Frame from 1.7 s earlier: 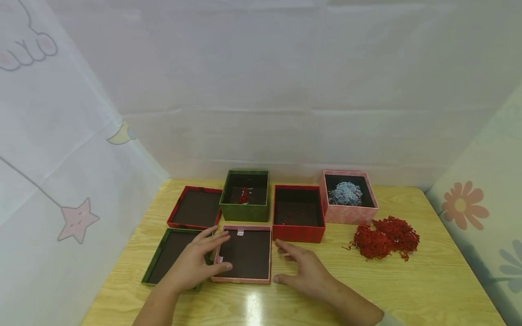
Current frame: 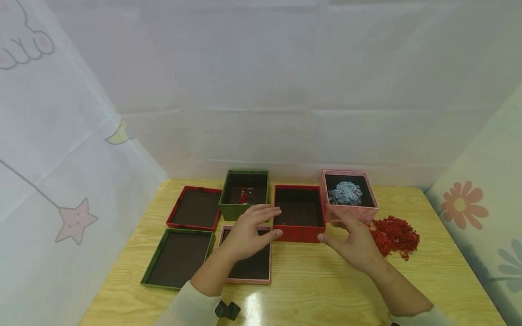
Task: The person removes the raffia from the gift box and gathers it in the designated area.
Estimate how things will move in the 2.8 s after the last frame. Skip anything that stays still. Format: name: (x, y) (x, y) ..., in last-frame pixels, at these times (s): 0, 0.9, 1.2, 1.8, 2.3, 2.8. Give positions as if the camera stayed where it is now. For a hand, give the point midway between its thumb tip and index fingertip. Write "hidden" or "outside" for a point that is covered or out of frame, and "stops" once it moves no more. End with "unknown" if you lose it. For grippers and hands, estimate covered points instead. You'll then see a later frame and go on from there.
left hand: (275, 222) (308, 211) (316, 207) (323, 200) stops
right hand: (315, 221) (333, 205) (336, 202) (342, 194) (342, 189) (342, 186)

